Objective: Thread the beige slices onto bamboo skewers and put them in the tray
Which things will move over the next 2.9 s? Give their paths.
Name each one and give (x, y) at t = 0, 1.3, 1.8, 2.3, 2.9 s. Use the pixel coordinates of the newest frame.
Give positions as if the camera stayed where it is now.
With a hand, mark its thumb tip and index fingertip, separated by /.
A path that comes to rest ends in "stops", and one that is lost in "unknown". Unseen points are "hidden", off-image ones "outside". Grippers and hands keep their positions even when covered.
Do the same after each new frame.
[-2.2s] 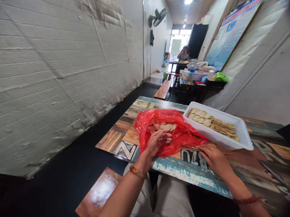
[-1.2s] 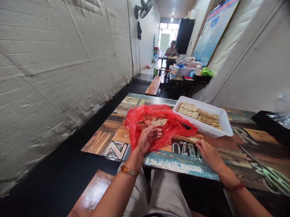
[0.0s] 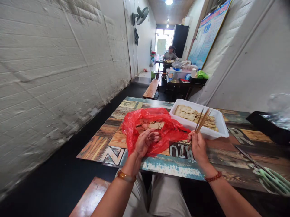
bunch of bamboo skewers: (199, 125) (166, 138) (178, 135) (189, 138) (192, 142)
left hand: (150, 132)/(154, 130) (151, 133)/(151, 136) (144, 131)/(143, 133) (141, 130)/(141, 132) (150, 132)/(150, 134)
right hand: (194, 134)/(190, 137) (173, 144)/(171, 145) (185, 142)/(183, 141) (195, 143)/(194, 140) (163, 143)/(160, 143)

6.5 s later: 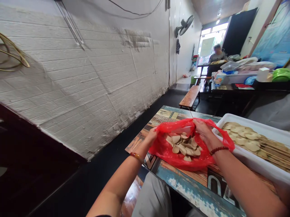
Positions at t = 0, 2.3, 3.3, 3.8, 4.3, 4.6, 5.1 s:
red plastic bag of beige slices: (186, 145) (180, 145) (177, 145) (178, 146) (180, 145) (180, 142) (179, 144)
single bamboo skewer: (193, 118) (224, 139) hidden hidden hidden hidden hidden
left hand: (163, 130)/(165, 133) (157, 133)/(157, 135) (165, 134)/(167, 125) (174, 128)/(175, 128) (178, 122)/(178, 124) (180, 121)/(181, 122) (175, 123)/(175, 122)
right hand: (192, 120)/(192, 124) (238, 117)/(230, 116) (193, 132)/(193, 133) (194, 130)/(193, 132) (191, 131)/(190, 133) (190, 132)/(190, 130) (198, 132)/(197, 132)

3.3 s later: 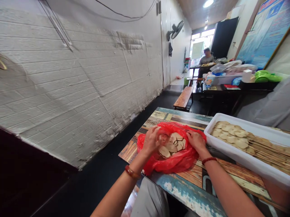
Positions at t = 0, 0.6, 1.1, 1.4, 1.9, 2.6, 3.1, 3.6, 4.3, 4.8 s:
red plastic bag of beige slices: (172, 148) (172, 149) (173, 149) (174, 146) (174, 148) (171, 148) (172, 146) (174, 139) (174, 142) (173, 142)
left hand: (160, 137)/(162, 128) (168, 130)/(170, 130) (172, 125)/(172, 126) (175, 123)/(176, 124) (170, 125)/(170, 124) (153, 146)/(151, 139) (153, 144)/(156, 142) (157, 130)/(157, 129) (163, 160)/(163, 146) (155, 162)/(157, 163)
right hand: (188, 133)/(187, 134) (189, 131)/(187, 134) (185, 132)/(184, 134) (184, 134)/(185, 131) (193, 133)/(191, 134) (191, 132)/(188, 129) (189, 134)/(188, 133) (190, 132)/(189, 131) (190, 133)/(190, 130) (178, 144)/(175, 141)

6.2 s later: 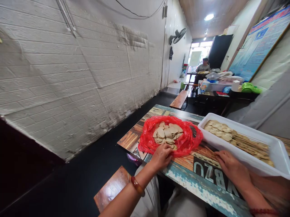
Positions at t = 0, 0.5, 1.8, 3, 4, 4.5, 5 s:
single bamboo skewer: hidden (182, 133) (181, 137) hidden (182, 137) (180, 137) (175, 140)
beige slice: hidden hidden hidden (176, 140) (174, 139) (173, 136) (171, 136)
left hand: (173, 156)/(176, 154) (174, 160)/(176, 154) (160, 129)/(161, 130) (175, 142)/(173, 139) (173, 140)/(172, 138) (173, 137)/(171, 135) (172, 136)/(171, 134)
right hand: (217, 157)/(214, 153) (183, 133)/(180, 131) (182, 137)/(179, 138) unknown

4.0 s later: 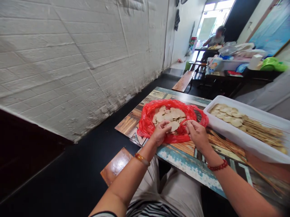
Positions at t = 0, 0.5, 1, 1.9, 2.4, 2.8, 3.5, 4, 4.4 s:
single bamboo skewer: (183, 124) (180, 124) (175, 127) (173, 128) stops
left hand: (173, 127)/(171, 125) (173, 124)/(170, 122) (172, 123)/(171, 120) (169, 123)/(167, 119) (171, 123)/(169, 118) (173, 125)/(171, 120) (173, 126)/(171, 121) stops
right hand: (186, 124)/(183, 126) (185, 130)/(181, 124) (180, 133)/(175, 128) (179, 135)/(173, 129) stops

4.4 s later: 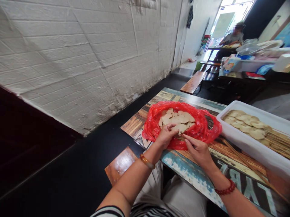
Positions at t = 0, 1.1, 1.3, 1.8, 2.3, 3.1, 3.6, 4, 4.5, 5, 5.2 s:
left hand: (180, 130)/(179, 127) (179, 128)/(179, 129) (179, 128)/(179, 129) (180, 128)/(178, 129) (178, 127)/(178, 128) (180, 129)/(178, 131) (179, 128)/(178, 128) (181, 130)/(179, 130) (179, 128)/(177, 131) stops

